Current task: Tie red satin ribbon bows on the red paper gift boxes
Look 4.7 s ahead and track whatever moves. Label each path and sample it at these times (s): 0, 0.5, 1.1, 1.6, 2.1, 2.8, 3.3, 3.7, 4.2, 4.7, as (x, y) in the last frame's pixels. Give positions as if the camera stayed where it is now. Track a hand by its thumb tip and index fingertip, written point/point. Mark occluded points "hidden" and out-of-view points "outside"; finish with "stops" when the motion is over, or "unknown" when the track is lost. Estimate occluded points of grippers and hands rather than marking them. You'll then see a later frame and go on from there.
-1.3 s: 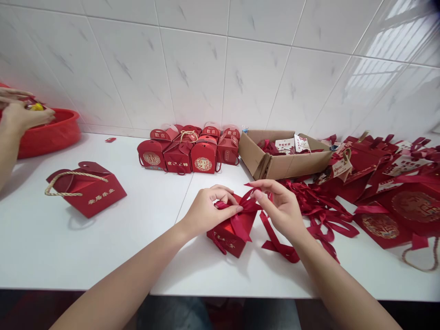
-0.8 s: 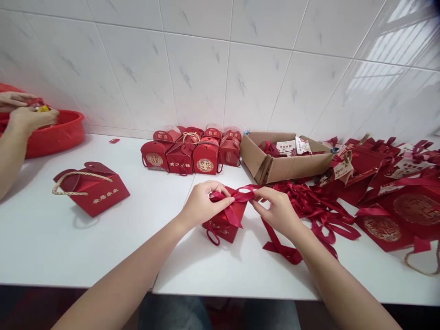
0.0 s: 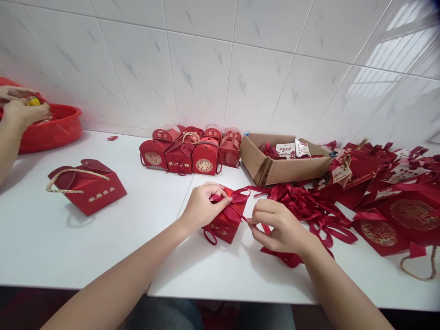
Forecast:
red gift box with satin bow and red cord handles: (224, 217) (224, 218) (227, 217) (229, 217) (228, 216) (223, 217) (232, 230) (233, 230) (233, 230) (229, 233)
left hand: (230, 198)/(226, 204) (231, 198)/(224, 204) (232, 197)/(218, 205) (229, 194)/(217, 203) (231, 198)/(219, 205) (232, 200)/(227, 204) (242, 212)/(235, 213) (243, 215)/(237, 212) (242, 216)/(233, 216) (237, 216)/(225, 210)
right hand: (256, 225)/(255, 234) (239, 235)/(235, 207) (239, 229)/(232, 232) (237, 229)/(232, 214) (240, 229)/(236, 225) (242, 233)/(245, 237) (260, 200)/(251, 189) (253, 210)/(250, 201) (259, 211)/(256, 202) (256, 217)/(251, 195)

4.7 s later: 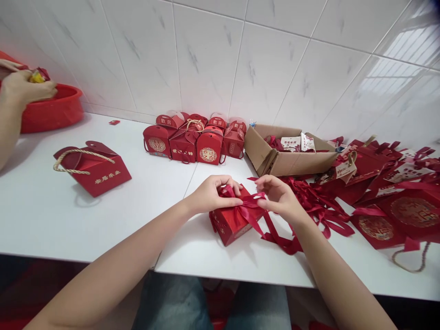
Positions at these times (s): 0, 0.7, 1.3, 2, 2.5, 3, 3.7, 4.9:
red gift box with satin bow and red cord handles: (235, 216) (367, 229) (385, 234) (387, 219) (388, 210) stops
red gift box with gold rope handles: (95, 170) (95, 170) (95, 170) (95, 170) (95, 170) (95, 170) (108, 155) (237, 184)
left hand: (241, 203)/(229, 197) (219, 169)/(222, 168) (220, 173)/(225, 169) (224, 176)/(226, 171) (228, 177)/(223, 167) (145, 150)/(111, 138) (135, 162)/(80, 149) (228, 192)/(221, 169)
right hand: (260, 205)/(256, 184) (383, 241)/(381, 223) (378, 236)/(411, 234) unknown

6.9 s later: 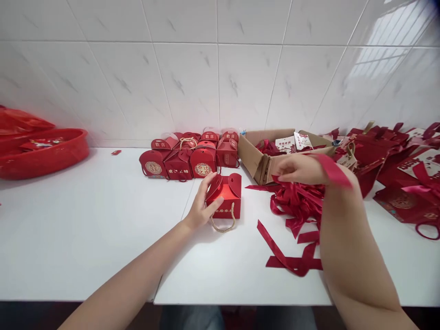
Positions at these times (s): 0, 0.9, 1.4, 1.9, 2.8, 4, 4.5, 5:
red satin ribbon: (329, 169) (290, 171) (263, 184) (259, 184) (261, 186) (252, 153) (305, 163) (234, 185)
left hand: (221, 196)/(216, 172) (226, 187)/(233, 178) (237, 183)/(238, 187) (237, 189)/(235, 191) (240, 186)/(235, 191) (234, 154)/(231, 159) (225, 188)/(217, 182) unknown
right hand: (274, 175)/(277, 178) (241, 179)/(243, 175) (247, 181)/(245, 177) (247, 179)/(247, 175) (245, 182)/(247, 178) (261, 146)/(260, 154) (401, 96)/(393, 88) (231, 182)/(237, 186)

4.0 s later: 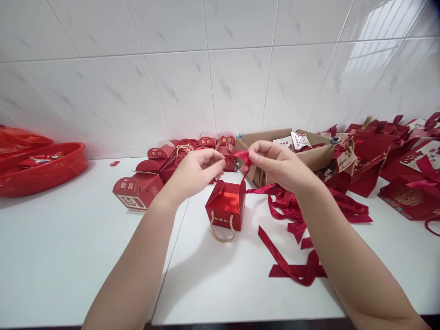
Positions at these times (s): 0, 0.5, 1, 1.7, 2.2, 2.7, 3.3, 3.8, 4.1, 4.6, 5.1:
red gift box with gold rope handles: (226, 205) (224, 207) (224, 211) (222, 212) (223, 212) (222, 208) (220, 201) (216, 215) (218, 217) (228, 212) (231, 213)
red satin ribbon: (243, 161) (299, 169) (230, 193) (228, 194) (228, 194) (213, 181) (224, 181) (215, 194) (216, 197) (226, 194) (228, 196)
left hand: (226, 162)/(224, 167) (221, 196)/(213, 190) unknown
right hand: (252, 153)/(252, 162) (393, 96)/(383, 89) (226, 190)/(233, 194) (226, 189)/(237, 192) (223, 184)/(230, 190) unknown

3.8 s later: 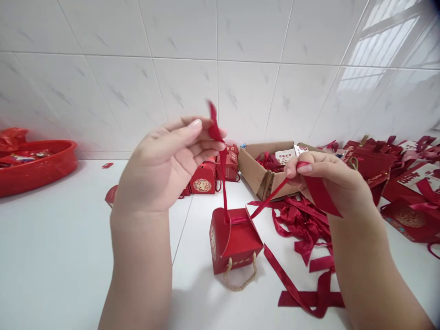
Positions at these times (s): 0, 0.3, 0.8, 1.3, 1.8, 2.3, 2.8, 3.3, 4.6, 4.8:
red gift box with gold rope handles: (234, 240) (238, 243) (246, 236) (250, 237) (242, 241) (235, 245) stops
red satin ribbon: (238, 218) (241, 223) (249, 217) (253, 220) (249, 224) (247, 226) (266, 182) (262, 175) (242, 177) (245, 173)
left hand: (199, 126)/(210, 126) (227, 151)/(233, 126) (216, 138)/(209, 148) (227, 134)/(237, 125) (225, 133)/(233, 139) (257, 147)/(230, 144) (268, 167)/(240, 137) (264, 169)/(257, 140) (251, 151)/(241, 178) (248, 160)/(245, 176)
right hand: (297, 168)/(313, 180) (300, 164)/(286, 162) (299, 148)/(302, 134) (305, 151)/(306, 137) (328, 149)/(322, 139) (295, 161)/(299, 127) (274, 170)/(265, 179) (270, 167)/(262, 171) (259, 181)/(251, 188) (262, 173)/(252, 178)

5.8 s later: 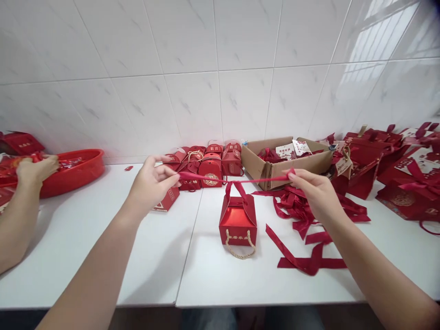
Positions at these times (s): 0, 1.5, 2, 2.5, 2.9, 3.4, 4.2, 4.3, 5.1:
red gift box with gold rope handles: (238, 220) (238, 220) (245, 215) (246, 216) (246, 216) (246, 219) (249, 228) stops
red satin ribbon: (234, 183) (245, 206) (244, 205) (247, 207) (246, 208) (248, 209) (257, 205) (254, 201) (242, 203)
left hand: (181, 176)/(172, 164) (230, 196)/(228, 192) (233, 201)/(224, 211) (235, 203)/(224, 217) (232, 205)/(218, 216) (232, 207)/(218, 214) (262, 191)/(258, 197) (257, 189)/(256, 196) (233, 201)/(219, 209)
right hand: (289, 176)/(284, 183) (256, 218)/(253, 189) (254, 213)/(262, 211) (258, 204)/(268, 213) (259, 207)/(280, 213) (271, 210)/(281, 220) (267, 203)/(264, 203) (264, 202)/(264, 204) (246, 204)/(246, 211)

